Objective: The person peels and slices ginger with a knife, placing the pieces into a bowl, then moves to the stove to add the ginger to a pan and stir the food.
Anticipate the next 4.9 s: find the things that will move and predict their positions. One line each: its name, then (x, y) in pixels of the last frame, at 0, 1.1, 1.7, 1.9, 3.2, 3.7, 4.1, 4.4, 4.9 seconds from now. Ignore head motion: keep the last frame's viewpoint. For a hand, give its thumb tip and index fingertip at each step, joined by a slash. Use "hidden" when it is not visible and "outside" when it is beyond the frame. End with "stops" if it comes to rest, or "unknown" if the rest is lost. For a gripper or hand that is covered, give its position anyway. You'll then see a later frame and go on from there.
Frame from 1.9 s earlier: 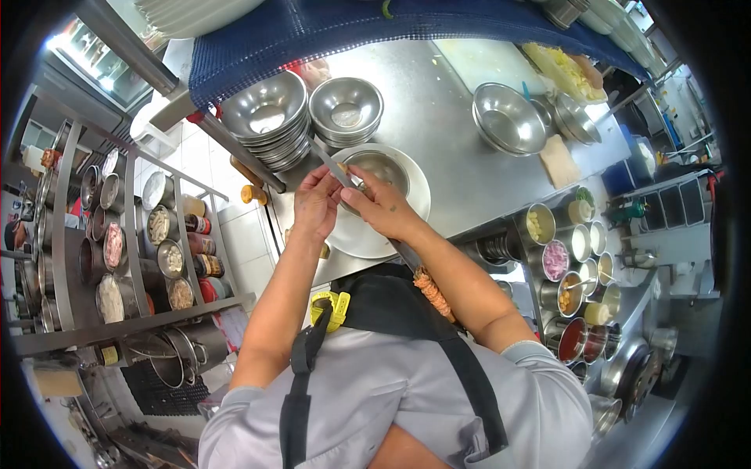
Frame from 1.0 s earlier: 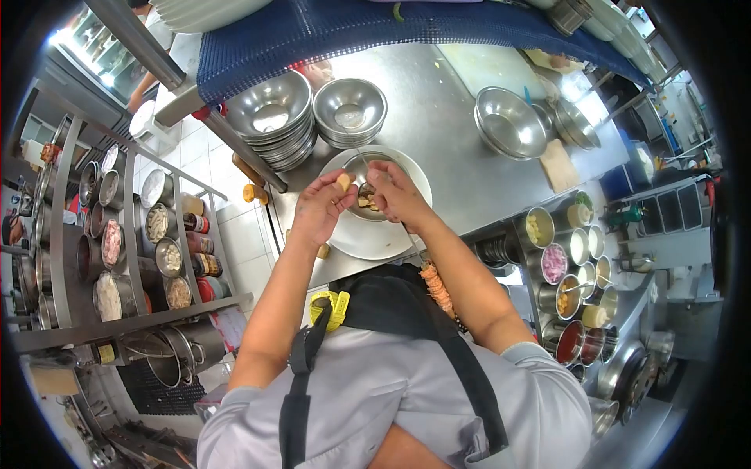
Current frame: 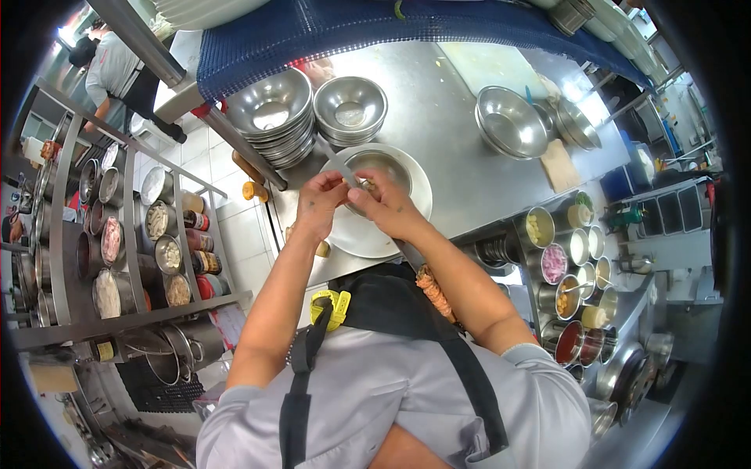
long knife with orange-wrapped handle: (386, 227) (403, 214) (406, 215) (403, 215) (401, 217) (384, 233) stops
small peeled ginger piece: (343, 185) (294, 238) (294, 238) hidden hidden hidden hidden hidden hidden
long knobby ginger piece: (290, 232) (285, 230) (288, 203) (312, 194) (355, 186) (336, 189) (329, 178) (329, 179) (335, 183)
left hand: (350, 184)/(348, 175) (293, 230)/(290, 223) (286, 205)/(284, 198) (311, 194)/(308, 186) (348, 186)/(352, 177) (324, 170)/(327, 167) (317, 168)/(326, 165) (322, 170)/(322, 168) (327, 172)/(332, 167)
right hand: (354, 194)/(360, 177) (388, 163)/(373, 175) (385, 166)/(369, 170) (382, 169)/(367, 177) (376, 163)/(369, 172) (343, 199)/(348, 172) stops

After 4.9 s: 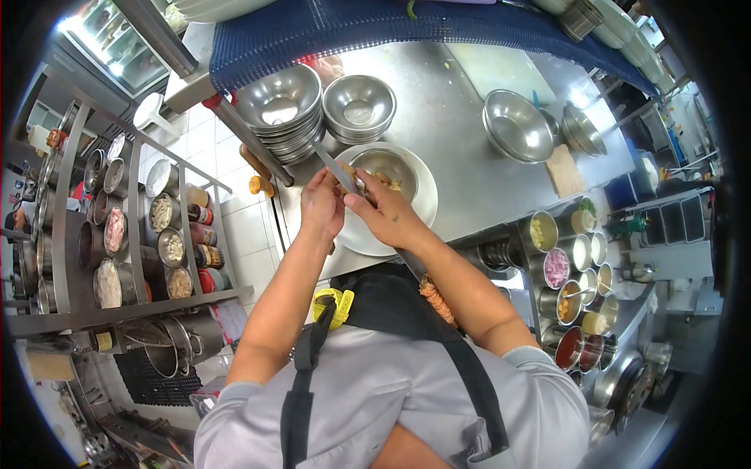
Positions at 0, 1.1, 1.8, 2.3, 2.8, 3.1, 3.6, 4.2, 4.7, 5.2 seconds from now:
long knife with orange-wrapped handle: (386, 232) (387, 234) (389, 228) (388, 231) (412, 218) (396, 221) (391, 224) stops
long knobby ginger piece: (343, 178) (344, 172) (351, 196) (346, 195) (348, 184) (354, 179) (347, 175) (346, 172) (349, 183) (349, 179)
left hand: (335, 168)/(339, 164) (338, 166)/(344, 160) (343, 182)/(355, 179) (341, 180)/(349, 178) (342, 175)/(354, 172) (347, 170)/(352, 159) (336, 164)/(339, 154) (332, 167)/(345, 162) (343, 176)/(354, 169) (343, 180)/(357, 169)
right hand: (349, 200)/(359, 174) (352, 199)/(363, 171) (355, 193)/(366, 171) (353, 197)/(363, 173) (388, 164)/(378, 166) (365, 179)/(362, 167) (357, 185)/(361, 164) stops

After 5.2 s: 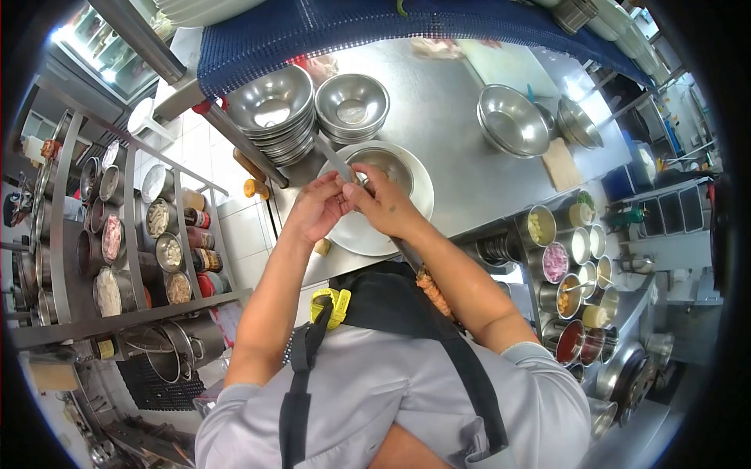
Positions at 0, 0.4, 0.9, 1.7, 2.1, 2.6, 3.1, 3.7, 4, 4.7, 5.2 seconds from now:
long knife with orange-wrapped handle: (384, 225) (382, 228) (383, 223) (396, 216) (383, 229) (383, 229) (393, 220) (386, 229) (391, 224) stops
long knobby ginger piece: (344, 179) (343, 174) (345, 184) (353, 182) (339, 169) (343, 187) (358, 192) (343, 174) (350, 181) (346, 182) (341, 169)
left hand: (338, 181)/(351, 170) (334, 175)/(340, 160) (344, 187)/(349, 171) (344, 194)/(346, 168) (331, 169)/(336, 156) (334, 176)/(346, 168) (350, 182)/(357, 170) (340, 175)/(347, 160) (348, 188)/(353, 168) (347, 187)/(348, 170) (331, 167)/(334, 156)
right hand: (349, 190)/(355, 169) (345, 195)/(354, 165) (348, 188)/(355, 167) (365, 168)/(364, 165) (343, 193)/(355, 164) (345, 195)/(357, 175) (357, 174)/(358, 165) (349, 193)/(357, 164) (352, 185)/(354, 169) stops

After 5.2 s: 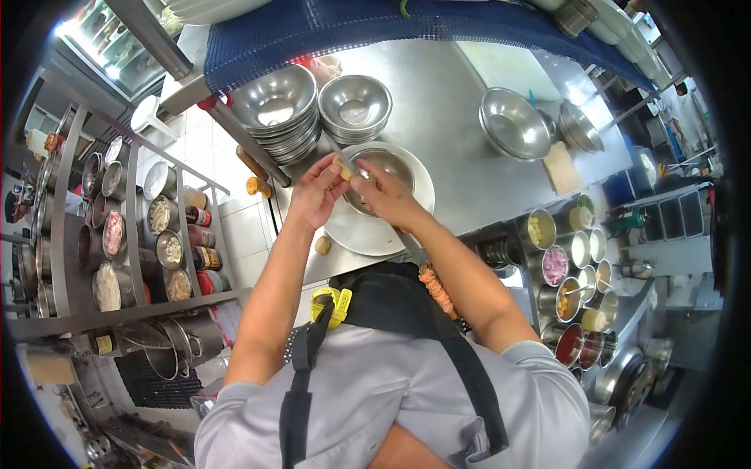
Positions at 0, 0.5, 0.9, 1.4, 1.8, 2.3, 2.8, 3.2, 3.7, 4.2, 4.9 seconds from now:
long knife with orange-wrapped handle: (392, 224) (387, 229) (386, 229) (386, 224) (395, 217) (388, 228) (393, 223) (392, 226) (406, 214) (400, 216) (388, 223)
long knobby ginger piece: (343, 169) (339, 167) (341, 168) (348, 173) (350, 176) (351, 172) (348, 177) (354, 181) (350, 173) (347, 158) (349, 162)
left hand: (333, 166)/(336, 155) (328, 164)/(334, 154) (331, 164)/(338, 155) (339, 171)/(347, 164) (337, 172)/(343, 162) (339, 172)/(343, 165) (338, 172)/(344, 164) (345, 179)/(349, 172) (338, 174)/(345, 162) (340, 166)/(342, 151) (336, 168)/(343, 157)
right hand: (353, 182)/(361, 163) (347, 194)/(355, 165) (346, 193)/(355, 168) (350, 183)/(355, 167) (364, 167)/(363, 161) (354, 191)/(359, 166) (359, 182)/(366, 164) (357, 185)/(367, 164) (378, 155)/(369, 158) (364, 171)/(360, 157) (349, 192)/(354, 164)

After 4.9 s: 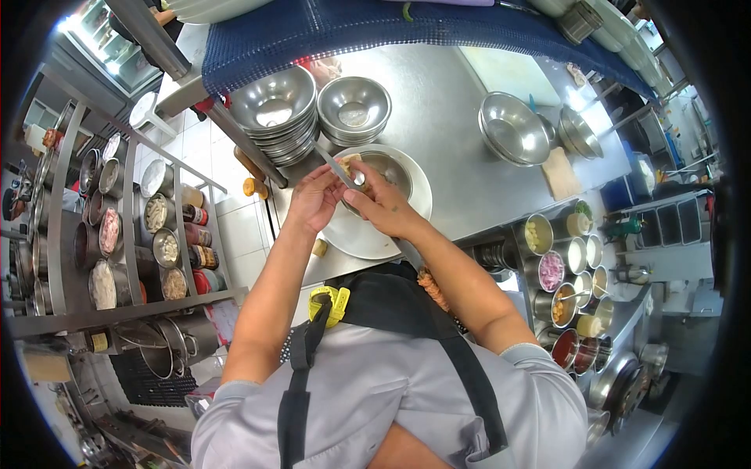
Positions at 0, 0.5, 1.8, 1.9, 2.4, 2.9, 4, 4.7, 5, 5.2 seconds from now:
long knife with orange-wrapped handle: (385, 227) (382, 225) (405, 215) (405, 216) (399, 217) (391, 236) (386, 231) (394, 225) (411, 218) (407, 218)
long knobby ginger piece: (347, 165) (344, 169) (353, 165) (354, 167) (348, 161) (345, 161) (347, 172) (351, 184) (347, 171) (347, 168)
right hand: (346, 196)/(352, 167) (346, 195)/(347, 171) (394, 149)/(384, 190) (392, 150)/(381, 191) (374, 159)/(366, 156) (350, 198)/(350, 171) (346, 188)/(362, 167) (362, 171)/(351, 168) (395, 147)/(373, 161) (380, 153)/(371, 156)

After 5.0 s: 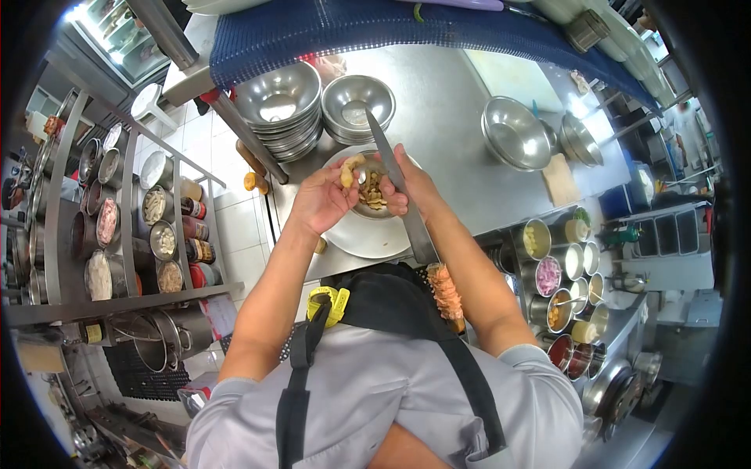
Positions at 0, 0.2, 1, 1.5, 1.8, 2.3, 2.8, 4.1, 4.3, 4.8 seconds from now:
long knife with orange-wrapped handle: (412, 218) (408, 218) (393, 236) (389, 237) (386, 230) (386, 230) (399, 223) (402, 222) (409, 211) (404, 234)
long knobby ginger piece: (350, 169) (349, 166) (343, 157) (347, 162) (348, 164) (351, 169) (359, 169) (364, 176) (355, 169) (363, 166)
left hand: (341, 171)/(351, 156) (345, 170)/(350, 152) (333, 159)/(338, 145) (334, 167)/(345, 153) (336, 169)/(345, 155) (336, 167)/(350, 156) (346, 170)/(358, 161) (368, 184)/(367, 163) (348, 172)/(355, 160) (347, 165)/(361, 156)
right hand: (399, 146)/(375, 159) (383, 152)/(374, 154) (353, 197)/(354, 169) (347, 199)/(354, 171) (347, 192)/(352, 175) (350, 195)/(369, 162) (374, 168)/(368, 171) (385, 156)/(364, 172) (390, 145)/(376, 146) (364, 186)/(380, 155)

